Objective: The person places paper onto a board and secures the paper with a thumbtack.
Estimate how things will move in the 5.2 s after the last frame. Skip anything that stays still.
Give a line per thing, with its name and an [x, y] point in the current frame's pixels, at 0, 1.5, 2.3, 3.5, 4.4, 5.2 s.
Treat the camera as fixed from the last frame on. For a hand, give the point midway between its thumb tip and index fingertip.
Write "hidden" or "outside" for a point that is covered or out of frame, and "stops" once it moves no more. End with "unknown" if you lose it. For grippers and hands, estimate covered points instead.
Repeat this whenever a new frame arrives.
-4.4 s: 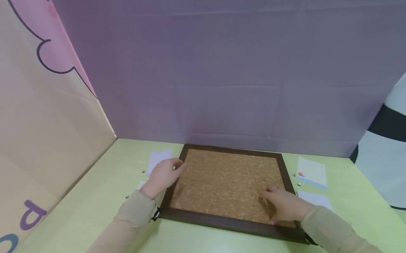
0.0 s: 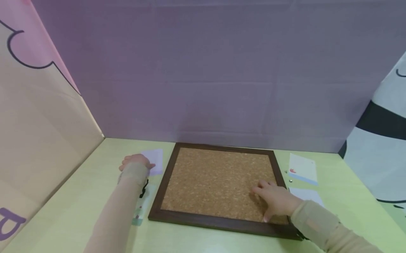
left hand: [148, 166] [150, 165] [149, 163] [144, 162] [139, 160] [137, 158]

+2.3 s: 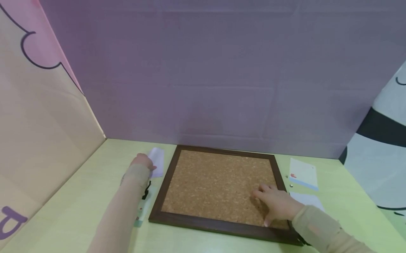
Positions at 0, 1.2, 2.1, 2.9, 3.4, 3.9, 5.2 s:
lavender note paper: [156, 162] [153, 164] [152, 164] [149, 160] [149, 157] [156, 154] [170, 155]
left hand: [150, 164] [145, 163] [140, 161] [138, 159] [140, 157] [148, 155] [162, 154]

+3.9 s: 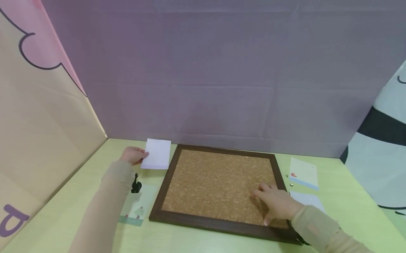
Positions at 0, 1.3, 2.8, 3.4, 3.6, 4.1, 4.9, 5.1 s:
lavender note paper: [157, 154] [170, 154] [187, 159] [189, 161] stops
left hand: [149, 154] [162, 154] [179, 156] [181, 158] stops

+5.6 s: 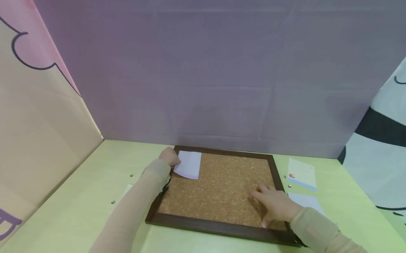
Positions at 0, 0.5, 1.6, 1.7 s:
right hand: [256, 213] [255, 213] [233, 193] [229, 192]

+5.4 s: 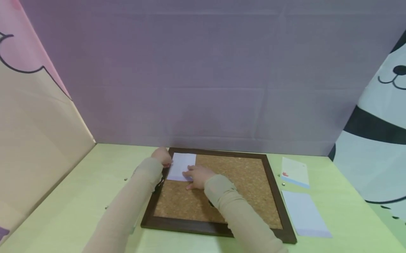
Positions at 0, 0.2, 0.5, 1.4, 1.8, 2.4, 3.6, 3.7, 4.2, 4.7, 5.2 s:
left hand: [171, 163] [171, 162] [172, 163] [163, 164] [158, 166] [146, 165] [128, 176] [128, 178] stops

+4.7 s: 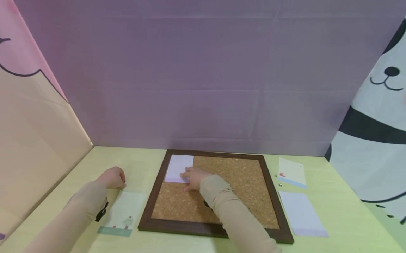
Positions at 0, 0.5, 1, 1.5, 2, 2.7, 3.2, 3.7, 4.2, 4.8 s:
small metal thumbtack: hidden hidden hidden hidden hidden hidden hidden [134, 175] [137, 172] [143, 170]

